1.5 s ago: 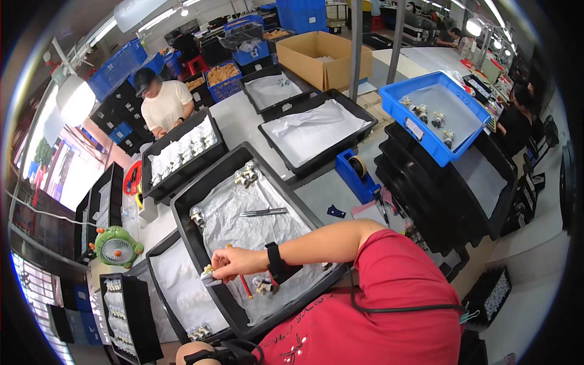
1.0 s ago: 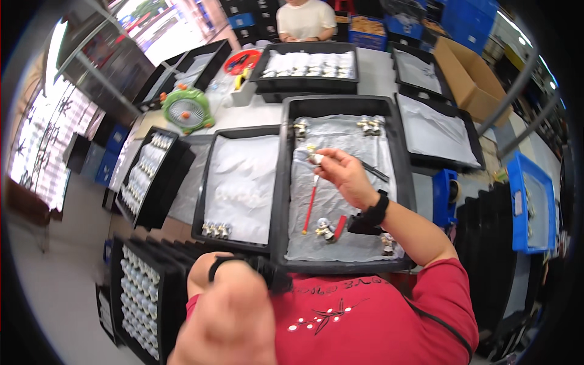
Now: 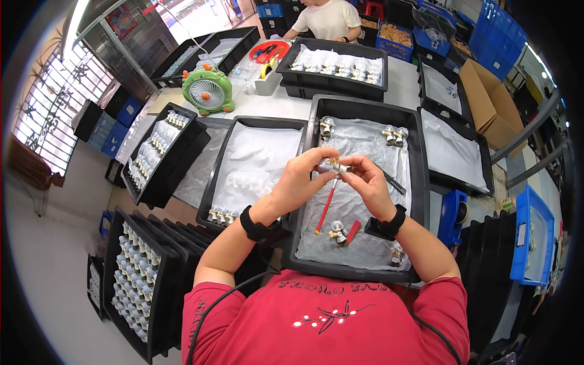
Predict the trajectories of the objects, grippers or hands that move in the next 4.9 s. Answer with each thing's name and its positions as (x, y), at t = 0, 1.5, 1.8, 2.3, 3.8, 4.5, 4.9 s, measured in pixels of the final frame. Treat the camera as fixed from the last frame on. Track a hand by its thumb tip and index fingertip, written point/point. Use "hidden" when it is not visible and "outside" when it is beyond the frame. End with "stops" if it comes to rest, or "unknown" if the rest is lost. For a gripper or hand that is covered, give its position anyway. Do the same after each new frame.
small white-haired figurine: (332, 167) (325, 183) (324, 185) (323, 187) (324, 175) (325, 174) (331, 173)
left hand: (332, 173)/(337, 152) (329, 202)/(328, 177) (327, 203)/(325, 181) (326, 204)/(325, 183) (319, 185)/(317, 169) (320, 185)/(318, 165) (330, 184)/(331, 161)
right hand: (348, 174)/(342, 162) (341, 178)/(336, 172) (339, 181)/(334, 174) (337, 183)/(332, 177) (336, 189)/(337, 177) (338, 187)/(339, 175) (348, 172)/(347, 162)

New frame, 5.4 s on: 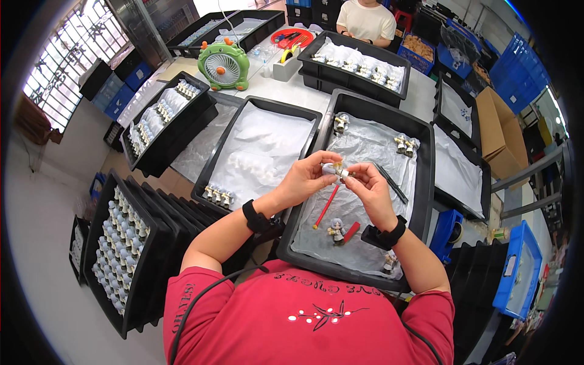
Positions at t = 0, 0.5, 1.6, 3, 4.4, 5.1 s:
small white-haired figurine: (336, 170) (330, 172) (329, 70) (342, 48) hidden hidden
left hand: (336, 177)/(340, 159) (338, 177)/(338, 161) (335, 75)/(333, 68) (351, 53)/(338, 48) outside unknown
right hand: (349, 178)/(349, 170) (342, 186)/(343, 176) (343, 181)/(341, 177) (360, 175)/(357, 170) (339, 186)/(335, 181) (340, 183)/(338, 178)

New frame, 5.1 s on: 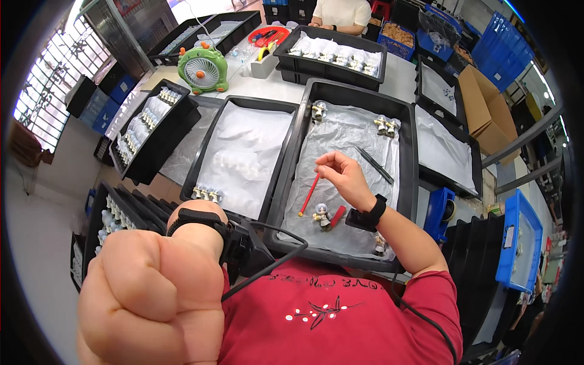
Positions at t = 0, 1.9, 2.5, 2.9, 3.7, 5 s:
right hand: (321, 170)/(318, 165) (317, 175)/(315, 171) (315, 179)/(313, 176) (311, 184)/(310, 181) (310, 187)/(308, 184) (309, 192)/(308, 190)

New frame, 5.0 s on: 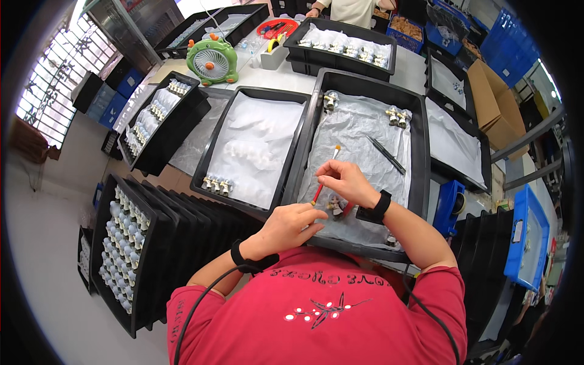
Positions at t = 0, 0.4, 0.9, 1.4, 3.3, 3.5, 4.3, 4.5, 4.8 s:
left hand: (321, 227)/(323, 219) (322, 228)/(322, 219) (322, 228)/(322, 219) (321, 228)/(321, 219) outside unknown
right hand: (322, 179)/(320, 177) (321, 182)/(320, 180) (320, 183)/(319, 180) (318, 191)/(317, 188) (508, 340)/(525, 330) unknown

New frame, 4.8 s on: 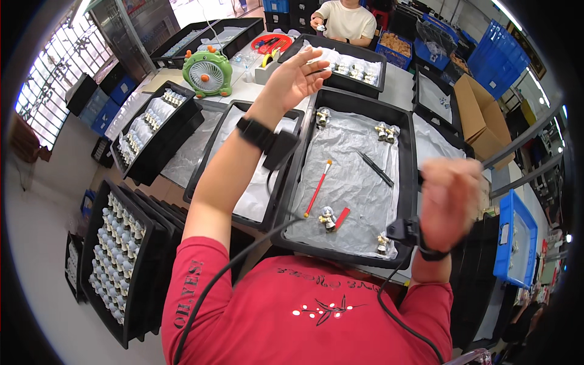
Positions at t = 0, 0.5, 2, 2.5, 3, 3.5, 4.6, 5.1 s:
small white-haired figurine: (320, 27) (320, 27) (340, 43) (372, 36) (343, 136) (327, 154) (329, 158) (335, 158)
left hand: (311, 50)/(321, 54) (319, 50)/(310, 61) (335, 49)/(326, 46) (345, 68)/(350, 66) (335, 158)/(343, 137) (320, 156)/(328, 146) (326, 158)/(331, 149) (324, 162)/(329, 151)
right hand: (457, 179)/(447, 172) (354, 161)/(349, 162) (348, 172)/(345, 173) (355, 166)/(353, 159) (351, 162)/(345, 159) (342, 170)/(326, 179) (341, 173)/(325, 179) (336, 176)/(325, 183)

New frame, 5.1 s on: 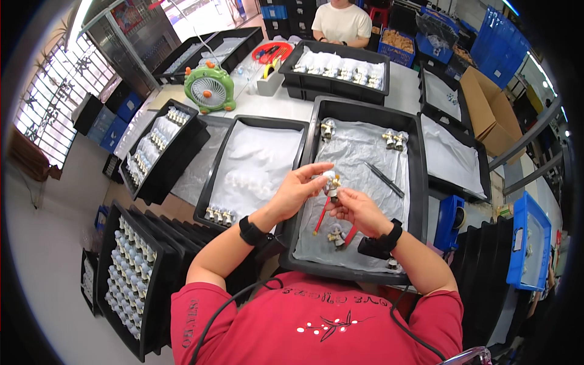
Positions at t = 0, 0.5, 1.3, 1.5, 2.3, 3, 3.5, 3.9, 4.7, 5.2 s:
small white-haired figurine: (332, 183) (328, 181) (326, 183) (325, 185) (324, 184) (323, 187) (330, 192) stops
left hand: (326, 178)/(332, 165) (328, 184)/(333, 163) (330, 185)/(332, 165) (329, 186)/(331, 165) (327, 186)/(329, 166) (317, 187)/(325, 168) (322, 186)/(328, 170) (326, 187)/(329, 177) (329, 196)/(326, 173) (330, 197)/(331, 177)
right hand: (341, 189)/(330, 197) (336, 191)/(326, 195) outside/(508, 349) unknown

